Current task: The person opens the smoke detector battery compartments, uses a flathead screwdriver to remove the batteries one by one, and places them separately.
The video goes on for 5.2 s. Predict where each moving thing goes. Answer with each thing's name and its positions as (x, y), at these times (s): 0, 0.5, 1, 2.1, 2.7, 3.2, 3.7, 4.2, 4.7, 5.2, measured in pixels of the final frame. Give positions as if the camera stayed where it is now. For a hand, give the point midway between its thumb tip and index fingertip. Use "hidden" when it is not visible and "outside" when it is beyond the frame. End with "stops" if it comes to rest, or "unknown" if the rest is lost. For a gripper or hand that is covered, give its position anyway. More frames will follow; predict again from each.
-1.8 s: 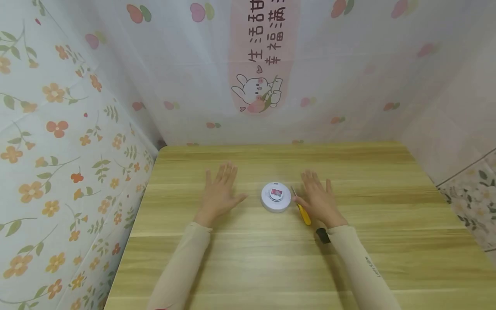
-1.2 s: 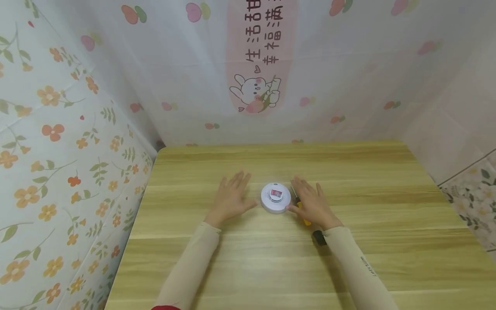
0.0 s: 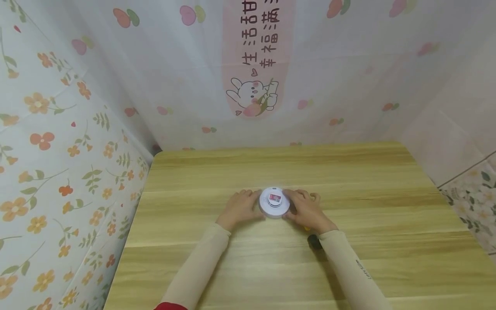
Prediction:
round white smoke detector: (274, 202) (274, 204) (272, 206) (271, 207) (266, 215) stops
left hand: (267, 204) (268, 206) (266, 208) (263, 206) (256, 202) (257, 205) (265, 215) (264, 217) stops
right hand: (286, 204) (285, 206) (283, 209) (285, 204) (279, 206) (278, 209) (280, 210) (280, 206) (277, 217) (277, 220)

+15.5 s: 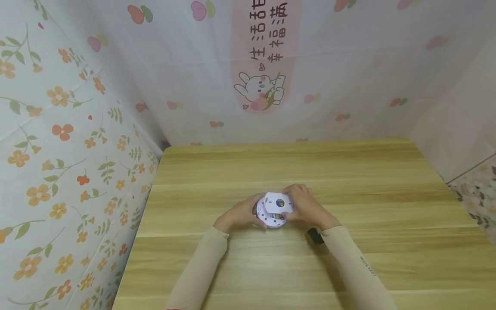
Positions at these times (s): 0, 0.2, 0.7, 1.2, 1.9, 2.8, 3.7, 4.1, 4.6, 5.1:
white oblong cover plate: (279, 203) (283, 202) (298, 198) (312, 198) (325, 200) stops
right hand: (286, 205) (290, 203) (304, 200) (318, 199) (331, 202) (335, 203) (334, 201) (335, 200) (334, 193) (320, 193)

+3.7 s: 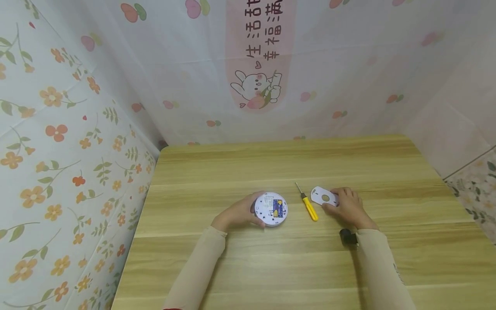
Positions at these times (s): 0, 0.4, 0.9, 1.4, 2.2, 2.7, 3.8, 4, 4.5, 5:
yellow-handled screwdriver: (307, 202) (307, 202) (307, 202) (307, 202) (306, 201) (306, 200) (300, 207) (298, 214) (295, 219) (296, 217)
right hand: (332, 199) (333, 197) (332, 191) (317, 191) (306, 199) (309, 200) (305, 207) (302, 213) (300, 220) (299, 219)

